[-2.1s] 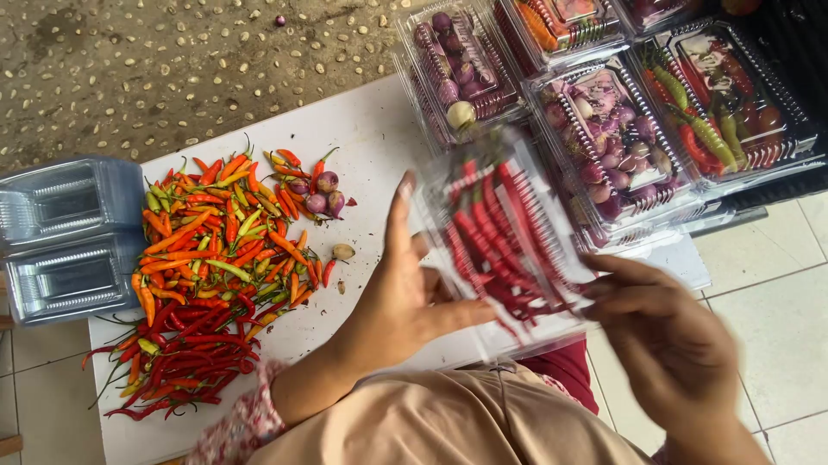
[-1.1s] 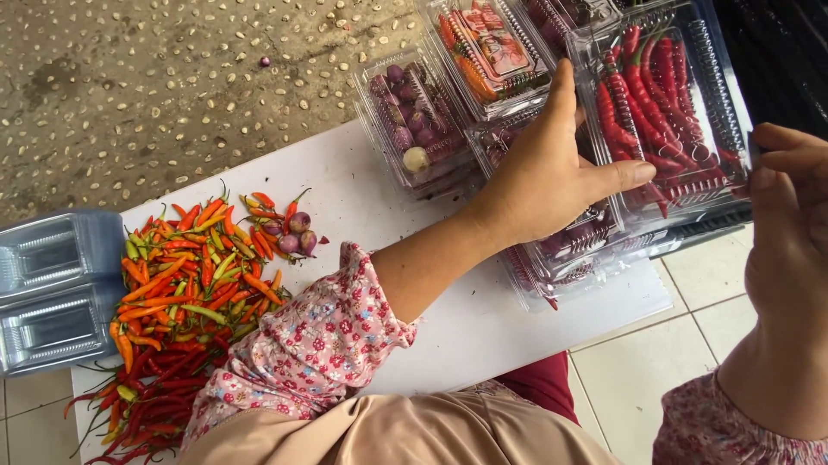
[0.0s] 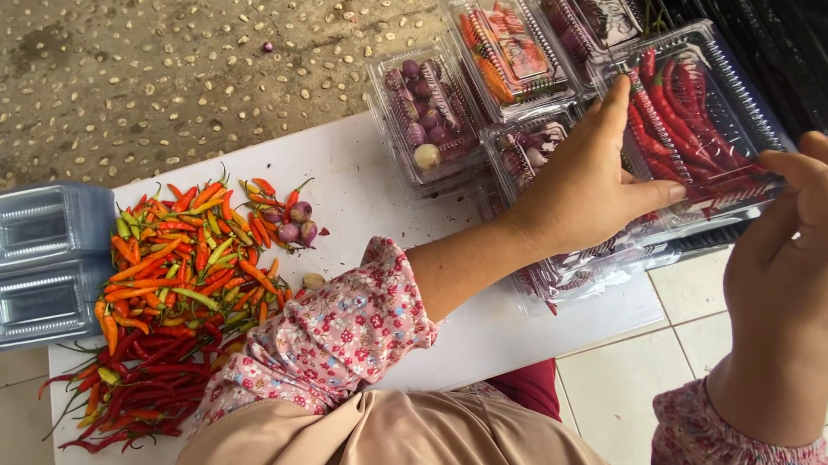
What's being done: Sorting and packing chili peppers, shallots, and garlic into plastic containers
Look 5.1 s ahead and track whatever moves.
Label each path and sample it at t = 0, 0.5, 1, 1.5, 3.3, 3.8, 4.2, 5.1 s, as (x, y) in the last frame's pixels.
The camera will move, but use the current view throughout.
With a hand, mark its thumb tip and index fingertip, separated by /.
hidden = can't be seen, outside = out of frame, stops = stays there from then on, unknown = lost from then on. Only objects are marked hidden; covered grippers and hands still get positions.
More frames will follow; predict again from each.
clear container of long red chilies: (692, 132) (665, 123) (661, 118) (621, 136) hidden hidden hidden hidden
pale garlic clove: (312, 280) (312, 280) (312, 280) (312, 280) (312, 280) (312, 280) (308, 259) (282, 261)
left hand: (683, 190)/(622, 75) (678, 200)/(610, 77) (633, 219)/(575, 84) (525, 207)/(468, 102) (450, 254)/(453, 224) (300, 303)/(305, 297) (284, 312)/(274, 300) (318, 306)/(305, 292)
right hand: (804, 188)/(771, 157) (696, 179)/(710, 150) (690, 188)/(719, 285) (539, 234)/(575, 203) (511, 298)/(513, 295) (332, 296)/(329, 266) (318, 267)/(309, 242) (291, 264)/(277, 239)

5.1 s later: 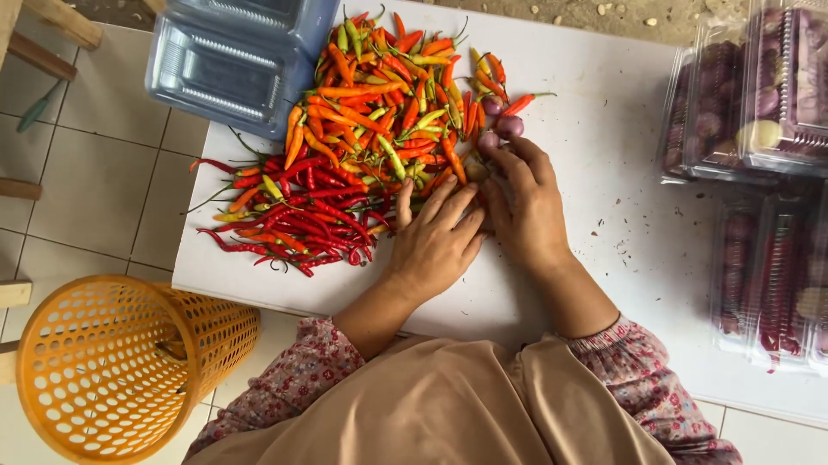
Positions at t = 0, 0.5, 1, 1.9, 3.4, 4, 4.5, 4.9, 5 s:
clear clamshell container with embossed lid: hidden hidden hidden hidden (574, 218) (540, 275) stops
left hand: (481, 232)/(479, 212) (488, 228)/(489, 212) (321, 78)/(304, 71) (221, 34)/(220, 6) (596, 359)/(588, 324) (505, 251)/(506, 228) (502, 254)/(504, 244) (514, 225)/(518, 214) (517, 201)/(523, 190)
right hand: (487, 177)/(494, 143) (496, 179)/(507, 142) (493, 181)/(501, 144) (496, 188)/(499, 142) (620, 249)/(649, 207) (602, 253)/(649, 217) (617, 259)/(649, 228) (606, 256)/(632, 230) (592, 258)/(623, 224)

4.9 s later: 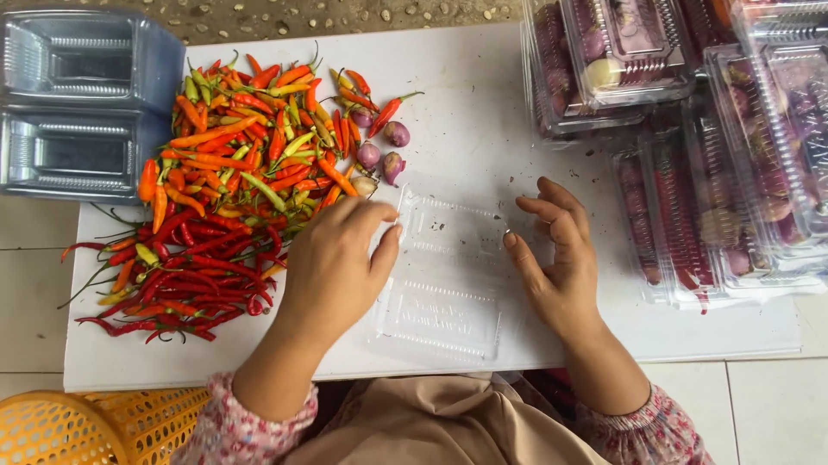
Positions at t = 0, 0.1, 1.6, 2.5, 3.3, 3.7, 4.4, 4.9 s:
clear clamshell container with embossed lid: (442, 278) (442, 278) (458, 282) (435, 296) (410, 296) (410, 296) (380, 303) (380, 307)
left hand: (395, 229)/(395, 216) (393, 203)/(393, 190) (413, 192)/(415, 172) (382, 172)/(383, 165) (326, 155)/(332, 148) (326, 154)/(329, 155) (292, 157)/(297, 159) (284, 168)/(292, 154)
right hand: (506, 236)/(521, 202) (495, 242)/(512, 198) (472, 206)/(470, 184) (443, 212)/(439, 193) (414, 211)/(406, 196) (401, 213)/(378, 196) (351, 231)/(323, 206) (335, 181)/(348, 171)

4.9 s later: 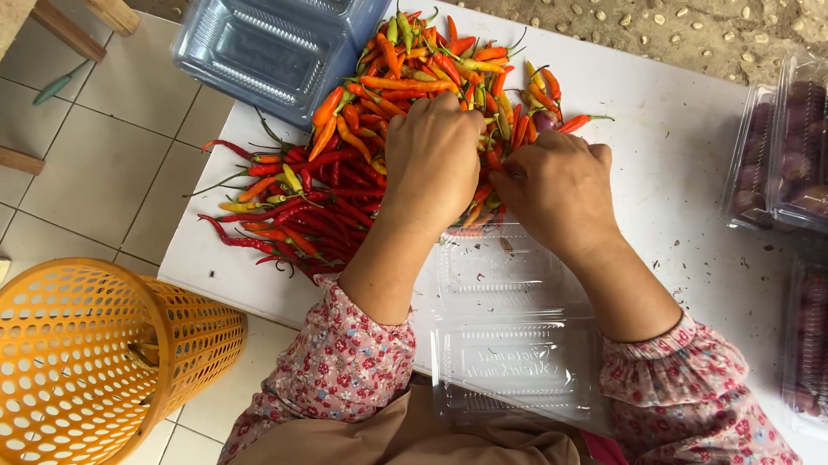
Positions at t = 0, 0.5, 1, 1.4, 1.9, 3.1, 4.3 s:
orange chili with green stem: hidden (503, 257) (472, 255) (486, 282) stops
small yellow-orange chili: hidden hidden (521, 154) (511, 175) (503, 256) (484, 288) (484, 288)
left hand: (464, 147)/(476, 135) (458, 143)/(472, 142) (518, 159)/(523, 150) (511, 186)/(509, 169) (486, 256)/(487, 260) (481, 205)/(473, 201) (498, 185)/(496, 178)
right hand: (498, 177)/(513, 171) (513, 261)/(522, 251) (484, 253)/(485, 242) (507, 247)/(521, 239) (537, 221)/(526, 198) (511, 243)/(511, 227) (518, 255)/(509, 229)

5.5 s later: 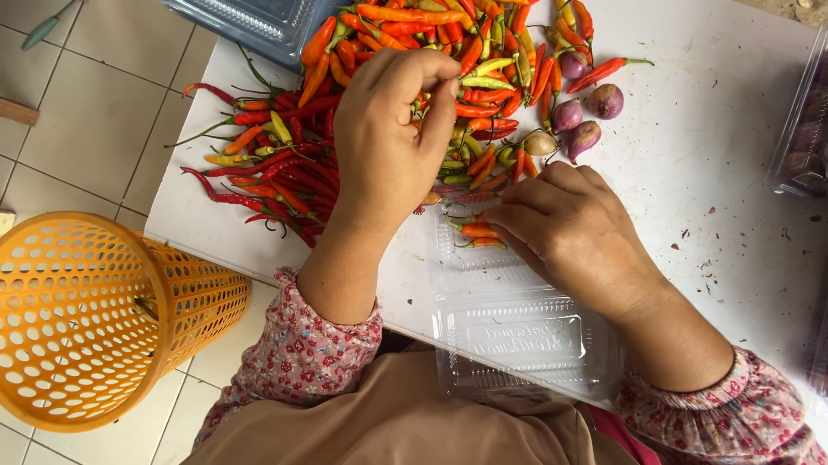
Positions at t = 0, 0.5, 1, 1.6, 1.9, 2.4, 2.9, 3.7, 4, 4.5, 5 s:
orange chili with green stem: (479, 231) (479, 231) (479, 231) (479, 231) (479, 231) (479, 231) (477, 239) (481, 247) (490, 247) (486, 243) (483, 243)
small yellow-orange chili: (485, 243) (485, 243) (485, 243) (485, 243) (485, 243) (485, 243) (484, 247) (481, 259) (475, 256) stops
pale green chili: hidden hidden (470, 100) (515, 205) (472, 222) (486, 228) stops
left hand: (446, 82)/(454, 73) (467, 128)/(451, 87) (469, 132)/(474, 83) (493, 188)/(482, 187) (493, 152)/(466, 165) (477, 273)/(462, 228) (469, 250)/(460, 231) (465, 246)/(464, 226) (464, 245)/(460, 228) (471, 252)/(461, 224) (465, 252)/(463, 225)
right hand: (489, 220)/(485, 210) (503, 201)/(501, 185) (524, 187)/(519, 167) (522, 208)/(509, 190) (498, 226)/(484, 217) (502, 243)/(489, 219) (515, 221)/(504, 216) (496, 232)/(485, 219) (487, 255)/(485, 226) (485, 249)/(484, 226) (504, 232)/(493, 223)

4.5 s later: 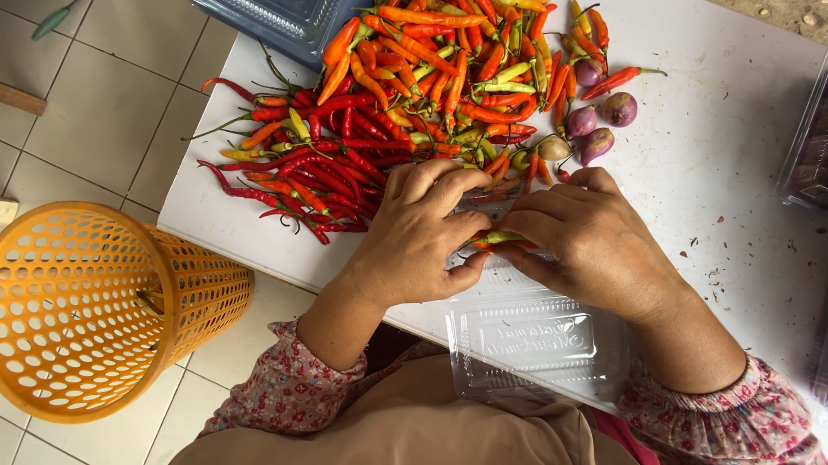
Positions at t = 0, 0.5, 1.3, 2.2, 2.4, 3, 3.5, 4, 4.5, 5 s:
slender light orange chili: hidden hidden hidden (511, 225) (511, 223) (510, 223) (512, 223) (494, 224) hidden hidden
pale green chili: (505, 236) (498, 237) (483, 236) (505, 235) (505, 235) (505, 234) (507, 235) (500, 237) (501, 233) (491, 228)
small red-orange chili: hidden hidden hidden hidden hidden (541, 148) (549, 190) (510, 206) (504, 190) hidden
left hand: (485, 254)/(476, 227) (478, 254)/(477, 228) (483, 252)/(468, 232) (477, 255)/(479, 230) (477, 253)/(478, 229) (478, 251)/(479, 228) (481, 252)/(479, 228) (485, 255)/(490, 186) (493, 241)/(489, 199) (487, 242)/(482, 202)
right hand: (499, 252)/(499, 230) (517, 236)/(506, 226) (503, 242)/(495, 233) (524, 133)/(525, 106) (523, 134)/(525, 117) (534, 164)/(539, 140) (536, 201)/(534, 187) (501, 221)/(500, 199) (508, 244)/(493, 216) (503, 241)/(496, 219)

